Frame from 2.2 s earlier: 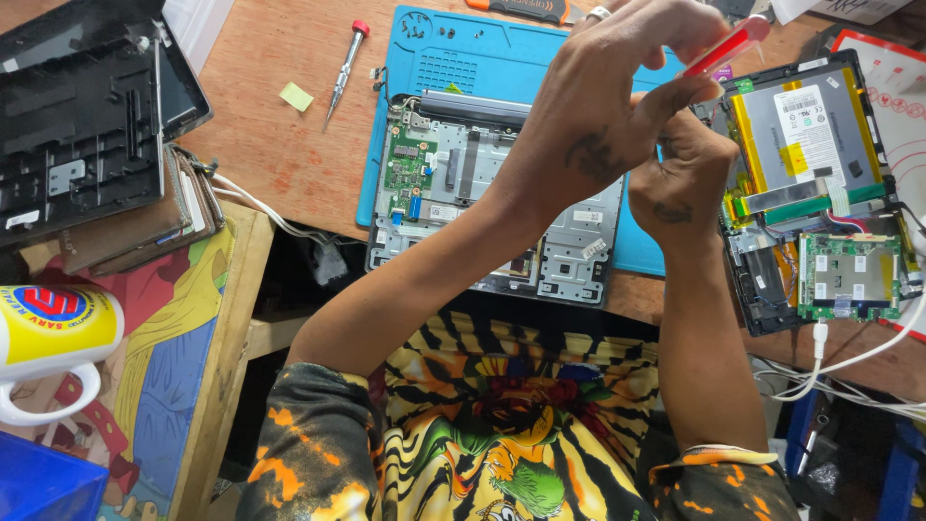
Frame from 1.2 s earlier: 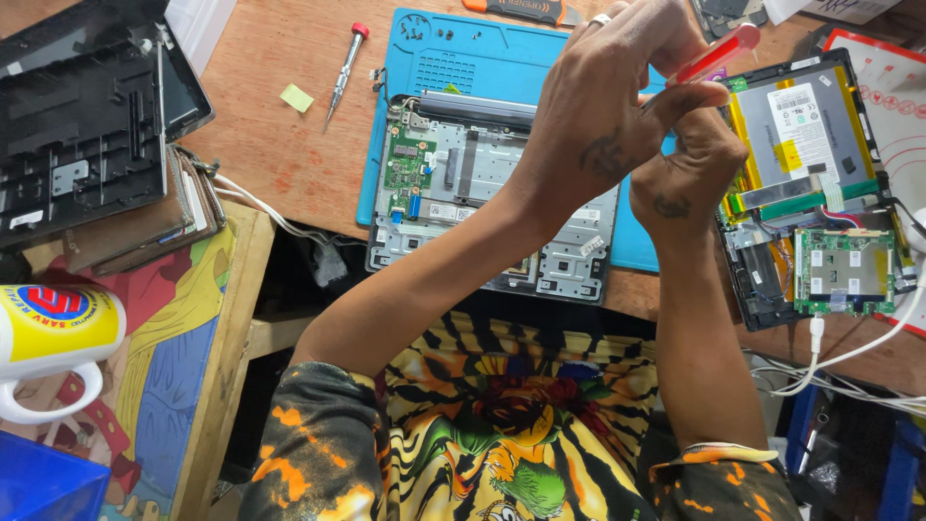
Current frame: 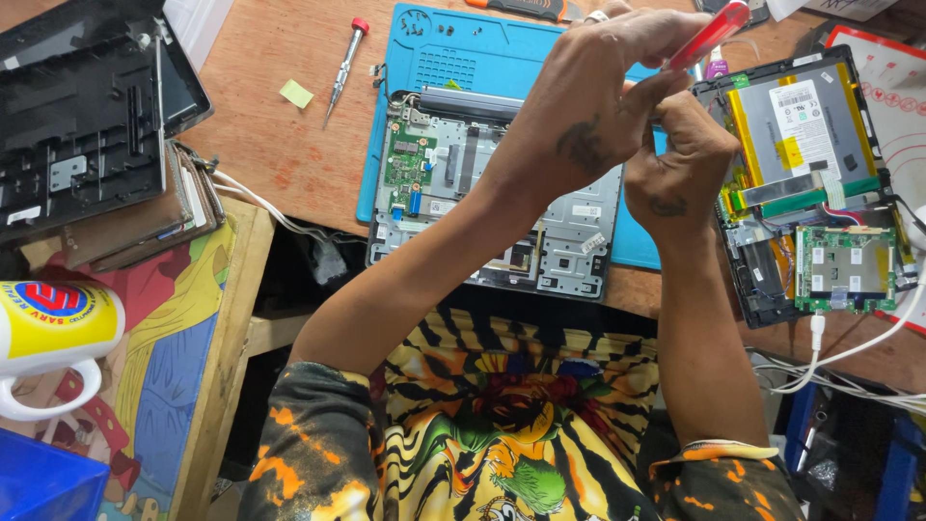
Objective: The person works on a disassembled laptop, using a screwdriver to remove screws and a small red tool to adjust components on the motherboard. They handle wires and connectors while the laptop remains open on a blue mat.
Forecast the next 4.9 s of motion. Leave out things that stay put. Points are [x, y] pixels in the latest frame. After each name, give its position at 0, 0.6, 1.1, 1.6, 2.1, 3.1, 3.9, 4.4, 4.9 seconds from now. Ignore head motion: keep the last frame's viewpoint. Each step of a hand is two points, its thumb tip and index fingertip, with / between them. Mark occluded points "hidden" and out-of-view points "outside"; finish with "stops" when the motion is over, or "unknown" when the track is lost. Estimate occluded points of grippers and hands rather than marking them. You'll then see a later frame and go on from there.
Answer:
long screwdriver with translucent red handle: [673, 68] [681, 77] [686, 81] [691, 85] [696, 84] [699, 77] [698, 99] [704, 98] [722, 96]
left hand: [694, 79]/[709, 17] [731, 93]/[668, 58] [700, 98]/[725, 27] [710, 97]/[732, 27] [711, 102]/[751, 32] [715, 90]/[725, 42] [721, 133]/[713, 76] [731, 132]/[766, 47] [720, 135]/[774, 61]
right hand: [637, 115]/[631, 106] [638, 120]/[643, 113] [632, 120]/[642, 116] [637, 120]/[655, 115] [636, 116]/[663, 117] [661, 143]/[663, 140] [629, 143]/[650, 147] [629, 143]/[652, 148] [624, 147]/[647, 156]

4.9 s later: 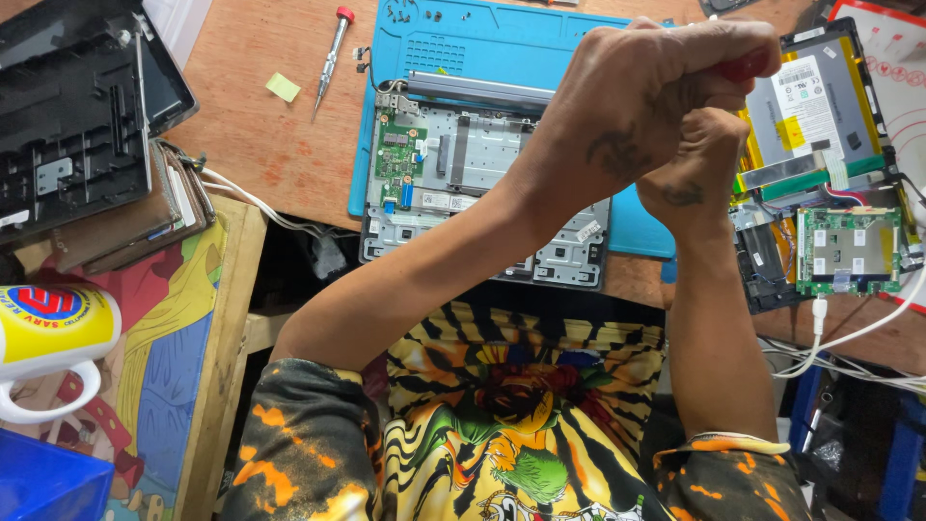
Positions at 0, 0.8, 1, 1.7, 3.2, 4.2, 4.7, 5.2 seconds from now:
long screwdriver with translucent red handle: [718, 75] [691, 78] [687, 75] [664, 83] [715, 62] [780, 72] stops
left hand: [714, 116]/[769, 35] [675, 133]/[748, 19] [705, 88]/[743, 12] [660, 109]/[649, 96] [599, 138]/[589, 134] [584, 90]/[573, 101] [531, 45]/[521, 47] [529, 53]/[529, 52]
right hand: [620, 132]/[643, 141] [626, 122]/[644, 130] [632, 126]/[630, 106] [619, 119]/[630, 109] [630, 101]/[645, 92] [679, 82]/[698, 81] [698, 69]/[719, 71] [719, 63]/[735, 68]

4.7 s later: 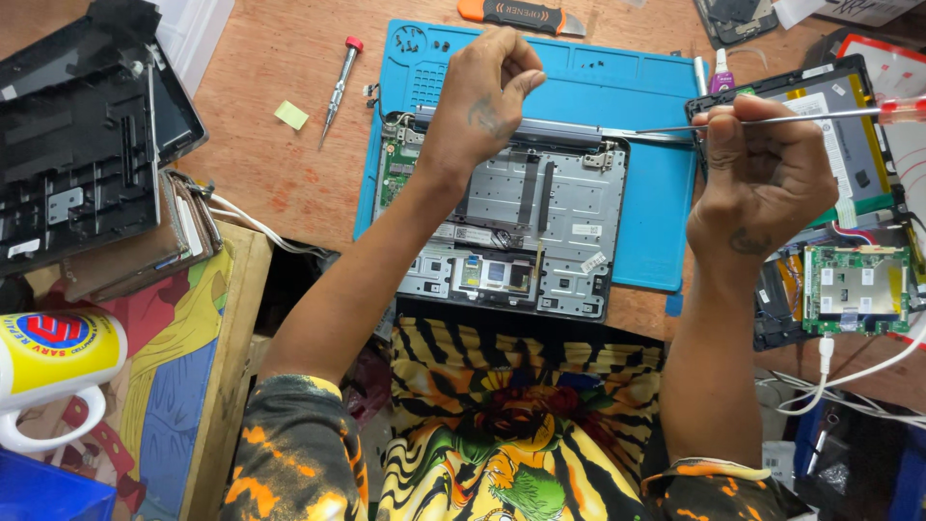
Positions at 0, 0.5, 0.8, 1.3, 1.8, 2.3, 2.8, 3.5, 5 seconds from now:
long screwdriver with translucent red handle: [803, 117] [803, 116] [787, 122] [784, 136] [842, 131] [845, 126] [788, 128] [803, 132] [782, 134]
left hand: [542, 72]/[531, 74] [538, 80]/[539, 79] [542, 89]/[539, 85] [523, 47]/[524, 48] outside [549, 45]/[548, 40] [548, 32]/[554, 32] outside/[469, 3] [548, 30]/[557, 29]
right hand: [718, 110]/[738, 112] [738, 104]/[754, 109] [725, 111]/[745, 118] [728, 132]/[751, 131] [758, 121]/[774, 125] [764, 119]/[782, 123] [746, 144]/[764, 128] stops

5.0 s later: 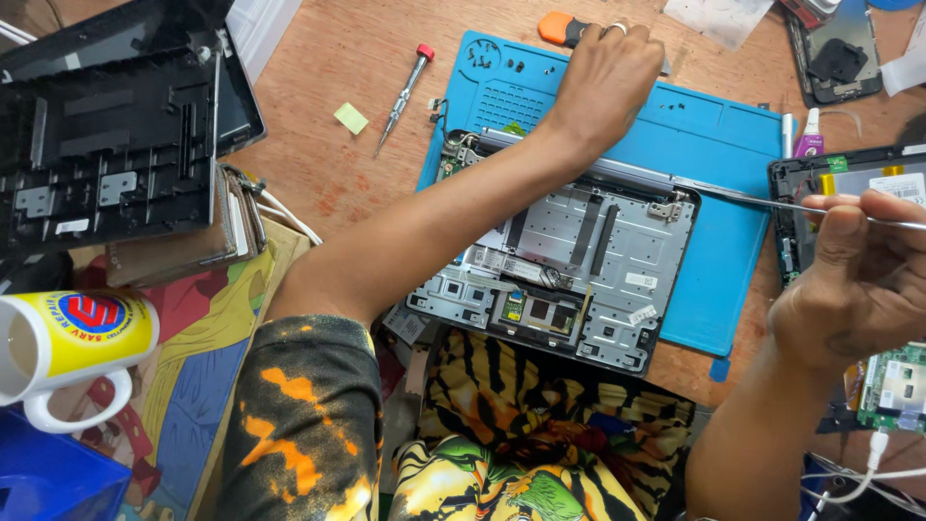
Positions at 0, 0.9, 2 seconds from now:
long screwdriver with translucent red handle: [875, 220] [906, 224] [792, 181]
left hand: [628, 68]/[637, 68] [531, 24]/[517, 28] [737, 193]/[772, 168]
right hand: [837, 224]/[853, 213] [835, 205]/[853, 203] [716, 193]/[733, 203]

